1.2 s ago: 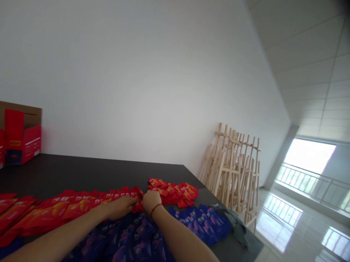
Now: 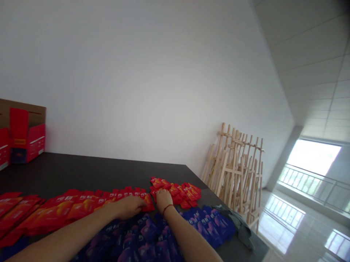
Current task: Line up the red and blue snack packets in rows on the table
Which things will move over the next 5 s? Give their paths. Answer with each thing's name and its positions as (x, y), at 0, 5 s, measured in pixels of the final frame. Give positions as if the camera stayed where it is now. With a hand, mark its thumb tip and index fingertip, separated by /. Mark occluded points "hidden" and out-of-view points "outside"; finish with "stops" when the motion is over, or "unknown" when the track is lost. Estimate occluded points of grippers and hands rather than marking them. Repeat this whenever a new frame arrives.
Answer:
left hand: (139, 209)/(143, 214) (139, 209)/(144, 203)
right hand: (158, 198)/(157, 194) (154, 188)/(153, 186)

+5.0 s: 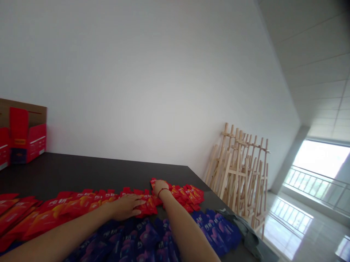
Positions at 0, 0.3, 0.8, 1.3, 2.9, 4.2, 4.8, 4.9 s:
red snack packet: (154, 183) (153, 185) (134, 197) (135, 203) hidden hidden hidden hidden
red snack packet: hidden hidden (161, 183) (161, 183) (161, 183) (161, 183) (155, 187) (152, 194)
left hand: (139, 212)/(144, 206) (138, 215)/(144, 209) (126, 198)/(132, 196) (133, 203)/(139, 201) (137, 215)/(143, 199) (143, 214)/(150, 205) (144, 214)/(147, 208) (143, 213)/(146, 207)
right hand: (154, 190)/(153, 188) (154, 188)/(152, 190) (137, 205)/(137, 203) (133, 211)/(134, 201) (149, 209)/(145, 206) (158, 194)/(157, 192) (160, 188)/(160, 190) (158, 192)/(157, 195)

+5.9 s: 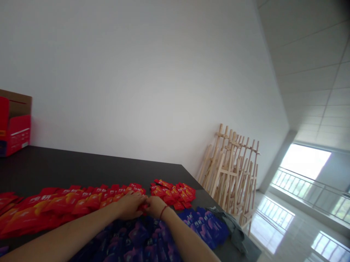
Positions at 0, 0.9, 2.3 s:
left hand: (141, 214)/(148, 204) (138, 208)/(141, 200) (154, 217)/(161, 205)
right hand: (147, 205)/(144, 206) (152, 198)/(156, 189) (164, 202)/(160, 200)

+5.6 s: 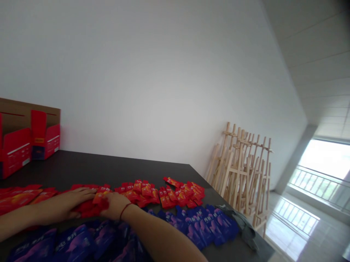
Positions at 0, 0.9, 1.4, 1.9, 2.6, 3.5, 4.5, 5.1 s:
red snack packet: (101, 199) (108, 200) (122, 198) (144, 198) hidden hidden hidden hidden
red snack packet: hidden hidden hidden hidden hidden (186, 197) (175, 197) (178, 198)
right hand: (97, 218)/(100, 203) (102, 212)/(108, 205) (127, 193)/(121, 191) unknown

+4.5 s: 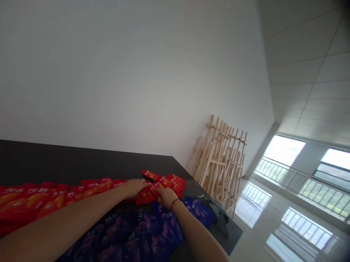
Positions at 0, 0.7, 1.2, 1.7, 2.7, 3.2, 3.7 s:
red snack packet: hidden hidden (167, 192) (157, 189) (159, 189) (159, 189) hidden
red snack packet: hidden hidden hidden hidden (173, 189) (174, 187) (150, 188)
right hand: (159, 198)/(153, 192) (165, 195)/(161, 187) (173, 190)/(169, 189) (164, 193)/(161, 194) (174, 196)/(171, 196) (175, 177)/(175, 180) (149, 189)/(150, 189)

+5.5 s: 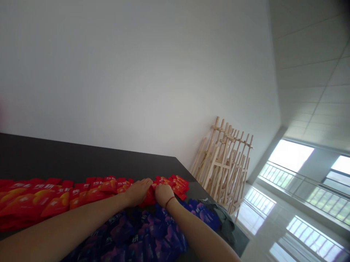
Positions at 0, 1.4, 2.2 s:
left hand: (144, 193)/(153, 187) (137, 197)/(149, 189) (143, 201)/(153, 190)
right hand: (153, 195)/(156, 193) (156, 186)/(158, 187) (180, 194)/(178, 192)

